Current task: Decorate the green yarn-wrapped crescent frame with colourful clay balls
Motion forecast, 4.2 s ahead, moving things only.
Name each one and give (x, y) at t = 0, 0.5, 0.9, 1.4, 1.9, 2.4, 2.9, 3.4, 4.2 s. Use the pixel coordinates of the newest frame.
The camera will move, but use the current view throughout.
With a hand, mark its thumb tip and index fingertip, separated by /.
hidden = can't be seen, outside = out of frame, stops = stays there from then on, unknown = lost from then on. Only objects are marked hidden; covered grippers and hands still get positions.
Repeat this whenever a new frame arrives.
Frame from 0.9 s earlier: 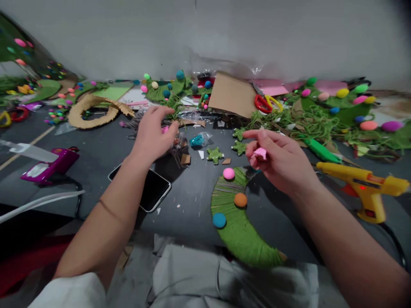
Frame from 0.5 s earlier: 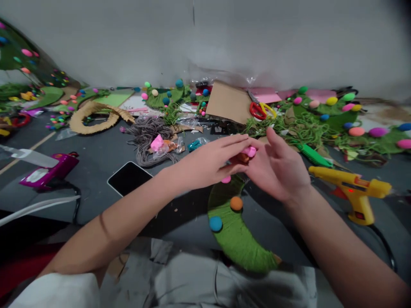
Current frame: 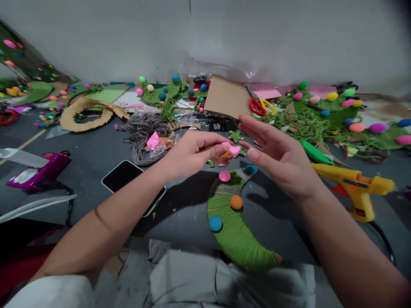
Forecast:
pink and orange clay piece: (231, 151) (216, 154) (222, 163) (227, 153) (227, 157) (231, 145) (224, 154) (229, 149) (225, 154)
left hand: (233, 148)/(237, 148) (227, 157)/(227, 150) (230, 159)/(237, 142) (229, 160)/(233, 144) (229, 157)/(232, 151) (222, 148)/(223, 144) (232, 168)/(233, 152) (233, 169)/(237, 144) (240, 174)/(237, 159)
right hand: (249, 153)/(243, 120) (304, 107)/(284, 135) (220, 176)/(215, 150) (234, 160)/(226, 142) (227, 165)/(219, 145) (245, 144)/(239, 137) (226, 158)/(220, 146) (238, 148)/(241, 128) (222, 159)/(219, 146)

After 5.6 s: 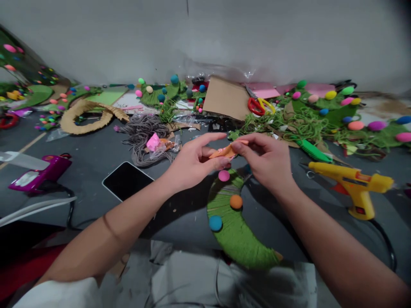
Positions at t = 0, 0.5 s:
left hand: (233, 162)/(227, 136) (233, 164)/(221, 125)
right hand: (234, 143)/(234, 144) (227, 150)/(229, 151)

